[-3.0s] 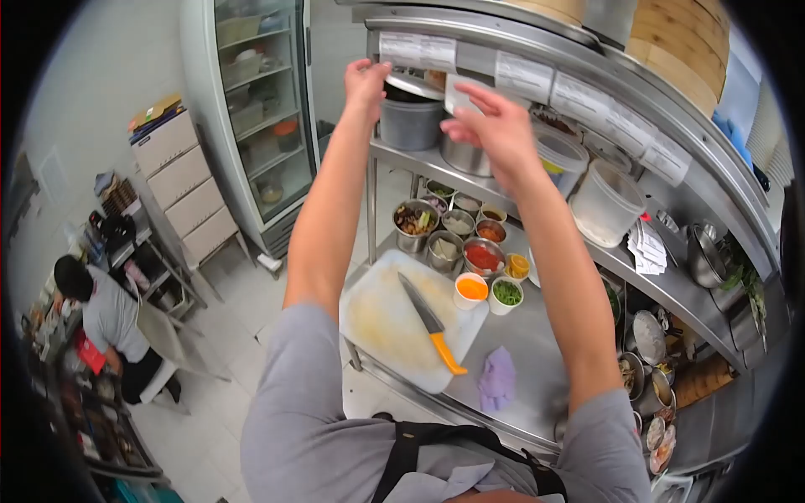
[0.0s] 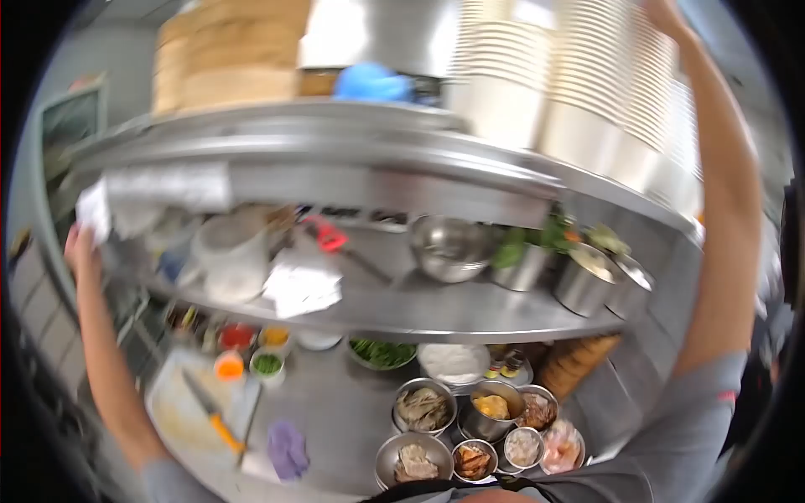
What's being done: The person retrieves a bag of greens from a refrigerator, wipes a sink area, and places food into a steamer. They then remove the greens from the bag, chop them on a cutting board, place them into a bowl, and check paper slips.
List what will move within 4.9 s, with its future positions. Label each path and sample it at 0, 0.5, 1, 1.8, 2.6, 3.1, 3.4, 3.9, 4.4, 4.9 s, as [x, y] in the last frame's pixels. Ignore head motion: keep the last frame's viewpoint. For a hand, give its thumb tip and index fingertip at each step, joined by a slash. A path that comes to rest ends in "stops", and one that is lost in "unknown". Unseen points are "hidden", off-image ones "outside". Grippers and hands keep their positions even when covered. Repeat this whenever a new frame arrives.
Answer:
white paper order slip: [93, 210] [161, 375] [153, 389] [121, 194] [127, 175] [139, 347] [189, 432] [195, 431] [177, 442] [185, 435]
white paper order slip: [123, 186] [123, 186] [123, 186] hidden [127, 173] [138, 346] [186, 430] [191, 430] [174, 440] [183, 433]
white paper bowl: hidden hidden hidden [320, 377] [338, 377] [361, 354] stops
steel bowl of chopped greens: [382, 351] [382, 351] [382, 351] [382, 351] [382, 351] [378, 343] [364, 333] [339, 362] [347, 350] [353, 332]
left hand: [91, 225]/[88, 214] [158, 382]/[152, 373] [149, 398]/[146, 385] [107, 201]/[107, 192] [120, 191]/[120, 186] [130, 352]/[126, 338] [178, 427]/[179, 421] [185, 430]/[185, 423] [169, 443]/[168, 436] [177, 431]/[177, 425]
right hand: [659, 10]/[663, 7] outside [741, 189]/[730, 147] [326, 390]/[327, 375] [355, 382]/[368, 380] [383, 352]/[384, 355] [373, 341]/[375, 343] [348, 388]/[352, 389] [344, 363]/[342, 357] [336, 358]/[336, 357]

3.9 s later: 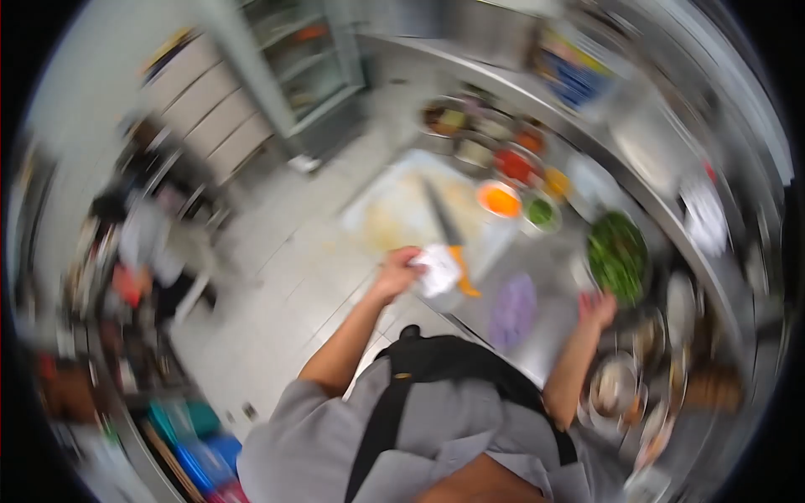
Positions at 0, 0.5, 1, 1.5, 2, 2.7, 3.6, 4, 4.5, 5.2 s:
white paper order slip: [435, 269] [402, 276] [419, 270] [513, 159] [493, 61] [406, 101] [270, 157] [295, 81] [352, 35] [394, 28]
white paper order slip: [435, 269] [405, 276] [428, 271] [521, 160] [483, 54] [372, 106] [263, 152] [289, 74] [350, 30] [396, 22]
white paper order slip: [746, 100] [746, 100] [746, 100] [741, 123] [749, 104] [494, 56] [280, 149] [322, 67] [360, 33] [394, 27]
white paper order slip: [698, 37] [698, 37] [698, 37] [698, 37] [739, 108] [490, 55] [278, 148] [321, 66] [359, 32] [395, 26]
white paper order slip: outside outside outside outside outside [494, 56] [280, 149] [323, 67] [360, 33] [394, 27]
steel bowl of chopped greens: [616, 257] [625, 248] [637, 233] [637, 233] [637, 233] [637, 233] [637, 233] hidden hidden hidden
left hand: [425, 267]/[428, 257] [391, 277]/[394, 268] [412, 265]/[415, 258] [490, 166]/[498, 156] [459, 68]/[478, 60] [376, 112]/[392, 105] [263, 153]/[273, 153] [287, 80]/[299, 77] [347, 33]/[357, 34] [392, 28]/[393, 27]
right hand: [608, 286]/[603, 284] [615, 257]/[611, 247] [629, 258]/[622, 252] [742, 156]/[742, 151] [708, 107]/[710, 102] [513, 97]/[520, 74] [291, 152]/[293, 147] [330, 72]/[333, 69] [366, 38]/[369, 37] [482, 35]/[479, 37]

